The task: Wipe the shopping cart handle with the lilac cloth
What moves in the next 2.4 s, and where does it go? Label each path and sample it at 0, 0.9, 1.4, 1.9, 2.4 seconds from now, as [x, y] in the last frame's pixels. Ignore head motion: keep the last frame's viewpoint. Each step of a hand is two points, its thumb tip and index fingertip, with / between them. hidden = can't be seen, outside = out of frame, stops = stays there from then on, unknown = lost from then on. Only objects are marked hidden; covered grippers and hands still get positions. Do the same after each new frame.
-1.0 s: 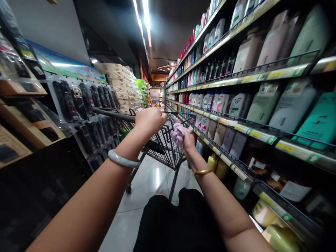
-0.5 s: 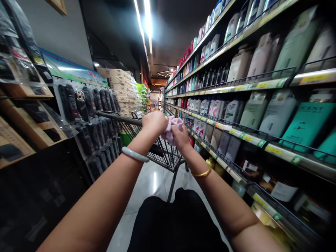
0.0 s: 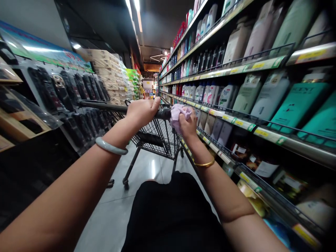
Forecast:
black wire shopping cart: [151, 131] [157, 146] [154, 146] [142, 144] [137, 145]
lilac cloth: [178, 115] [198, 120] [217, 125] [172, 116] [157, 127]
left hand: [160, 99]/[153, 111] [184, 100]/[173, 114] [187, 101]/[176, 118] [160, 111]/[157, 118] [144, 107]/[144, 114]

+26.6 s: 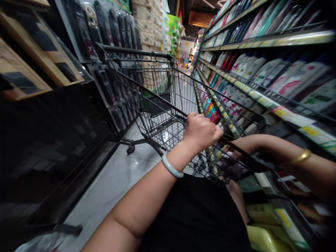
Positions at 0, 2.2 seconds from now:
black wire shopping cart: [176, 120] [195, 113]
left hand: [218, 127]/[211, 135] [184, 117]/[178, 125]

